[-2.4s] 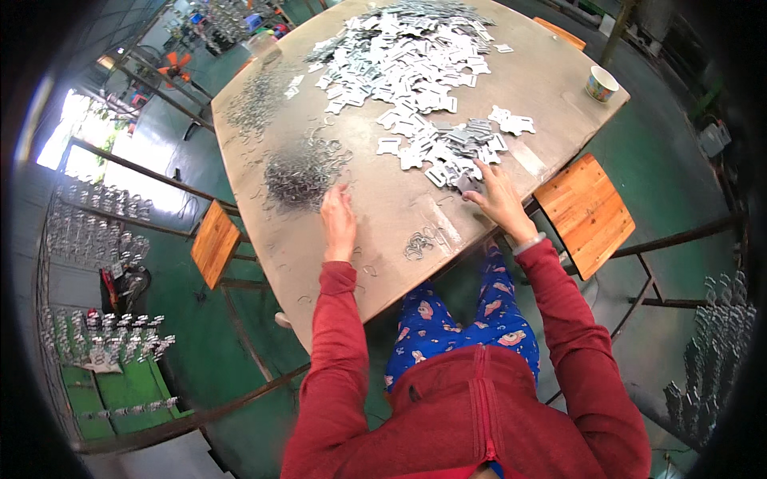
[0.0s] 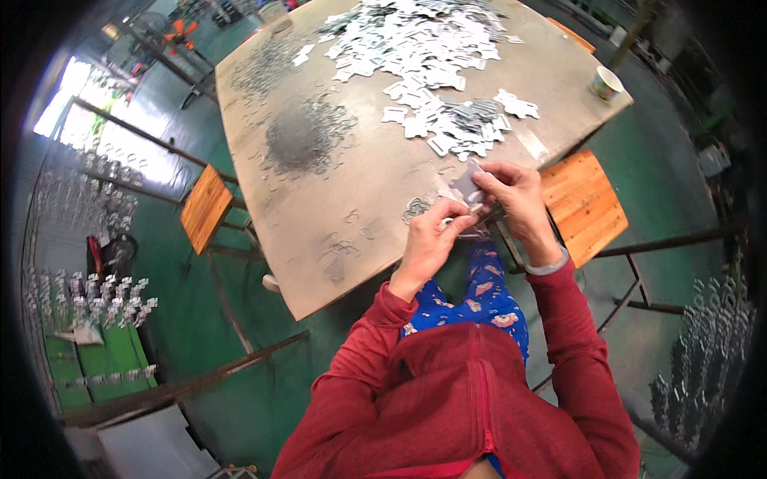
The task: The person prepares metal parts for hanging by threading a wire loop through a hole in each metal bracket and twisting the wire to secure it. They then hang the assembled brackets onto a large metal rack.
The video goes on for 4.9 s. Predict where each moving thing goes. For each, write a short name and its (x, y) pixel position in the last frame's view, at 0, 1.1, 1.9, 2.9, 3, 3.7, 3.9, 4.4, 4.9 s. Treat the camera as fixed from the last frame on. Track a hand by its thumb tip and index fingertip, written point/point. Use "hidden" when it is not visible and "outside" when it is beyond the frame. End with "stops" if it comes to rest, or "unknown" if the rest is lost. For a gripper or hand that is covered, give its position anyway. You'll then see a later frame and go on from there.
chain of metal brackets and wire hooks: (469, 183) (488, 223) (486, 231) (482, 245) (486, 248) (490, 248) (490, 247) (487, 253) (473, 231)
flat metal bracket: hidden hidden hidden (474, 175) (474, 175) (491, 188) (491, 204) (491, 218) (491, 218)
left hand: (473, 219)/(470, 216) (394, 167)/(393, 159) (482, 220)/(488, 214) (471, 239)/(475, 234) (473, 243)/(477, 237) (480, 246)/(484, 240) (487, 242)/(489, 238) (490, 244)/(489, 240) (356, 181)/(354, 183)
right hand: (480, 176)/(478, 171) (498, 217)/(495, 209) (501, 234)/(499, 225) (496, 153)/(494, 145) (502, 148)/(501, 141) (501, 191)/(501, 177) (506, 209)/(508, 196) (507, 224)/(512, 204) (508, 229)/(514, 211)

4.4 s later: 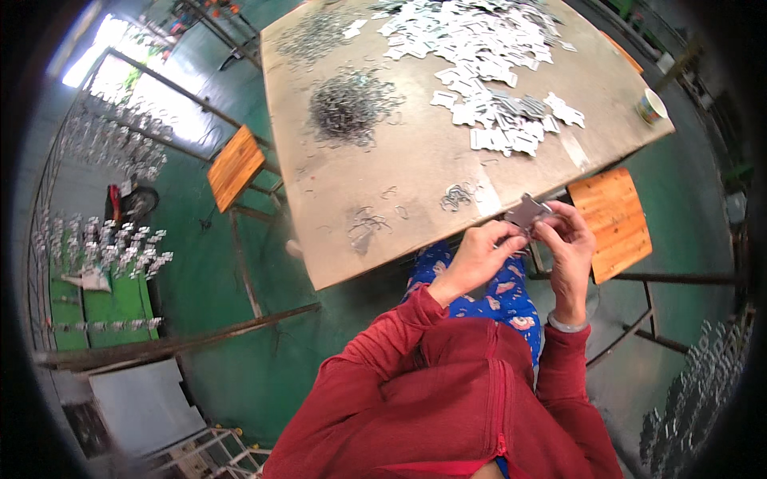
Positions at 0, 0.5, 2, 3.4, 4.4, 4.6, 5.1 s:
chain of metal brackets and wire hooks: (515, 249) (505, 225) (523, 241) (515, 245) (502, 255) stops
flat metal bracket: (526, 214) (526, 214) (534, 231) hidden hidden hidden hidden
flat metal bracket: hidden hidden hidden (525, 197) (524, 239) (520, 241) (527, 242)
left hand: (519, 241)/(519, 237) (391, 160)/(388, 162) (522, 221)/(520, 216) (519, 239)/(518, 232) (364, 147)/(365, 142) (364, 152)/(367, 147) (345, 178)/(348, 163)
right hand: (539, 223)/(546, 204) (540, 228)/(548, 211) (534, 244)/(540, 234) (539, 193)/(541, 188) (537, 245)/(543, 234) (535, 245)/(540, 234) (539, 248)/(545, 238)

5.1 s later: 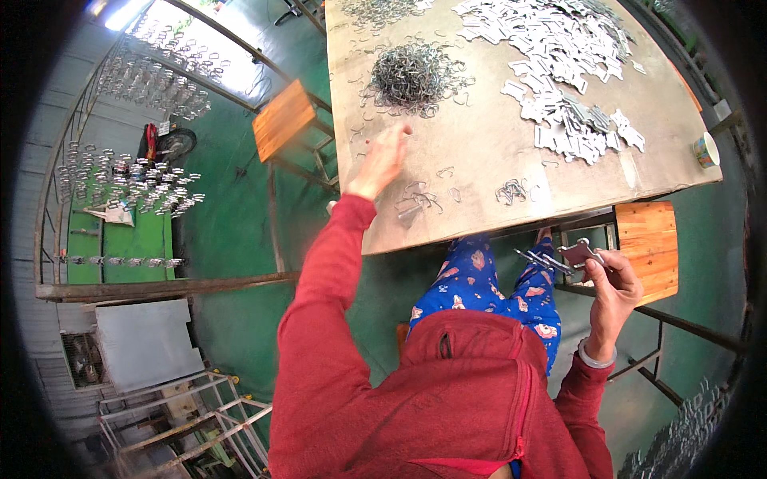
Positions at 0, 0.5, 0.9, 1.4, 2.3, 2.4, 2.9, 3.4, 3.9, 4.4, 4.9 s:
chain of metal brackets and wire hooks: (545, 261) (563, 264) (555, 274) (564, 271) (566, 269) (564, 268) (567, 281) (555, 262) (565, 276) (557, 263) (567, 280)
flat metal bracket: (578, 254) (592, 254) (592, 262) (597, 255) (595, 257) (596, 258) (599, 266) (595, 262) (595, 255) (598, 261) (602, 267)
left hand: (403, 148)/(409, 133) (398, 194)/(395, 191) (406, 191)/(402, 190) (342, 200)/(340, 200) (363, 192)/(361, 190) (361, 185)/(360, 183) (379, 173)/(383, 166) (452, 193)/(451, 187) (344, 206)/(345, 203) (383, 225)/(383, 220) (404, 202)/(400, 199)
right hand: (587, 262)/(595, 254) (603, 262)/(611, 254) (604, 271)/(611, 265) (609, 265)/(616, 256) (606, 268)/(614, 261) (608, 269)/(616, 262) (610, 276)/(617, 269) (606, 273)/(614, 267) (608, 265)/(613, 260) (611, 272)/(616, 265) (615, 278)/(621, 272)

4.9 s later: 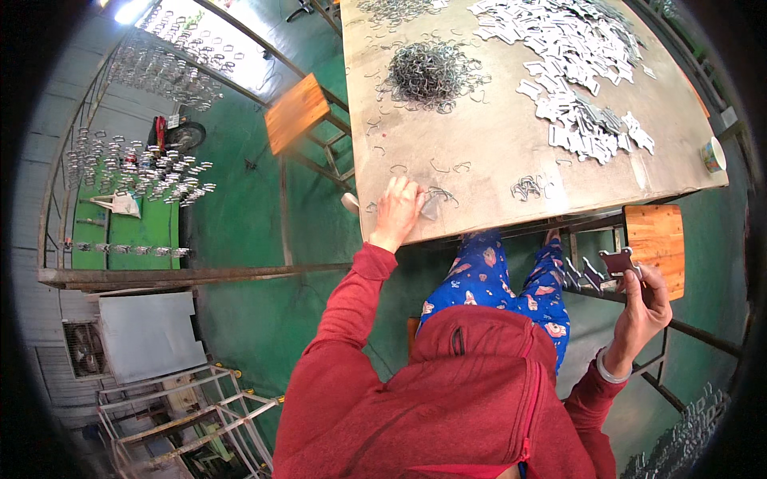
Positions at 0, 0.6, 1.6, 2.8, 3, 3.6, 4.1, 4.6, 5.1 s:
chain of metal brackets and wire hooks: (582, 274) (590, 271) (587, 283) (584, 263) (582, 263) (580, 253) (588, 270) (595, 263) (597, 250)
flat metal bracket: (617, 262) (619, 256) (618, 262) (620, 259) (620, 259) (593, 241) (592, 251) (604, 251) hidden
left hand: (423, 194)/(418, 191) (374, 170)/(374, 165) (464, 164)/(462, 160) (357, 155)/(360, 153) (373, 149)/(373, 144) (534, 181)/(538, 180) (595, 236)/(597, 232) (601, 237)/(603, 233) (594, 243)/(596, 241)
right hand: (629, 274)/(635, 267) (630, 268)/(637, 261) (630, 273)/(636, 269) (630, 270)/(636, 263) (631, 269)/(637, 262) (606, 250)/(609, 243) (600, 258)/(604, 253) (602, 262)/(608, 257) (601, 171)/(597, 143)

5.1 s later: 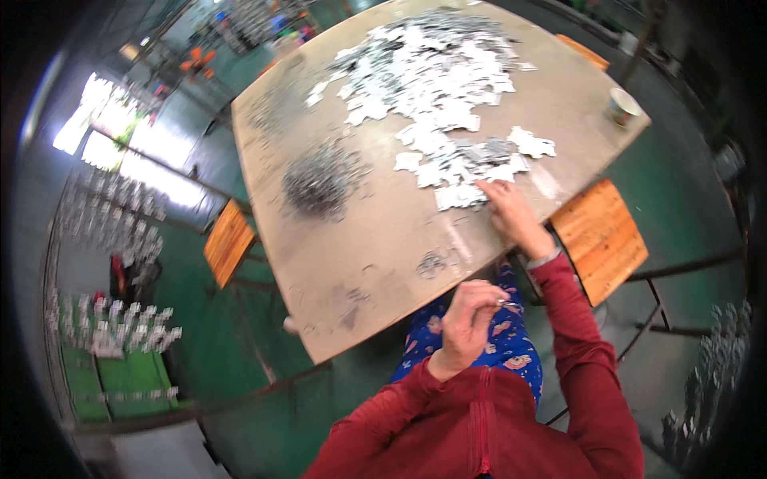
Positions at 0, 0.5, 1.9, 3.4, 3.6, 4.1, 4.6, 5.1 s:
chain of metal brackets and wire hooks: (501, 307) (492, 300) (458, 298) (492, 295) (496, 293) (494, 303) (488, 301) (497, 295)
flat metal bracket: hidden (512, 201) (485, 279) hidden hidden hidden hidden hidden
flat metal bracket: hidden hidden (478, 219) (494, 207) (491, 210) (486, 220) (486, 253) (489, 261)
left hand: (497, 300)/(496, 299) (481, 292)/(481, 289) (290, 242)/(287, 242) (485, 297)/(481, 294) (486, 295)/(485, 292) (487, 300)/(486, 296) (484, 296)/(482, 290) (492, 297)/(491, 291)
right hand: (499, 206)/(483, 184) (520, 202)/(515, 191) (503, 281)/(499, 269) (495, 193)/(503, 200) (488, 195)/(494, 194) (483, 201)/(489, 205) (495, 244)/(500, 231) (503, 256)/(508, 249)

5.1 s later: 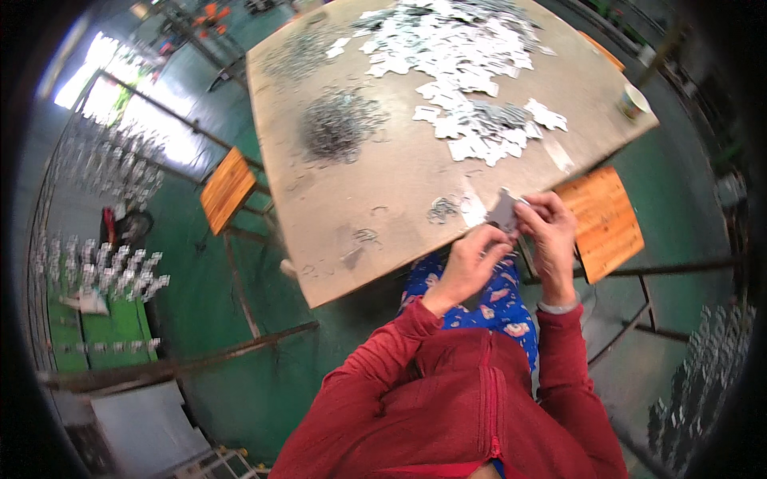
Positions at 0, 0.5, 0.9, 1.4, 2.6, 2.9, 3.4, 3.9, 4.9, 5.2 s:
chain of metal brackets and wire hooks: (508, 245) (499, 248) (470, 234) (470, 260) (491, 261) (500, 248) (496, 252) (496, 259) (506, 253) (503, 245)
flat metal bracket: (503, 210) (502, 213) (489, 221) (499, 227) (503, 246) (512, 233) hidden hidden hidden hidden
flat metal bracket: hidden hidden hidden hidden hidden hidden hidden hidden (504, 164) (501, 195)
left hand: (504, 246)/(503, 241) (499, 246)/(497, 242) (442, 213)/(437, 198) (358, 162)/(355, 163) (494, 231)/(496, 229) (503, 231)/(502, 224) (489, 258)/(487, 252) (490, 261)/(491, 253) (498, 252)/(499, 245) (498, 235)/(498, 231)
right hand: (519, 204)/(523, 200) (516, 206)/(519, 204) (511, 223)/(518, 216) (516, 226)/(522, 221) (518, 248)/(519, 239) (528, 235)/(524, 223) (483, 167)/(489, 139) (502, 173)/(495, 156) (508, 171)/(512, 159) (510, 200)/(513, 185)

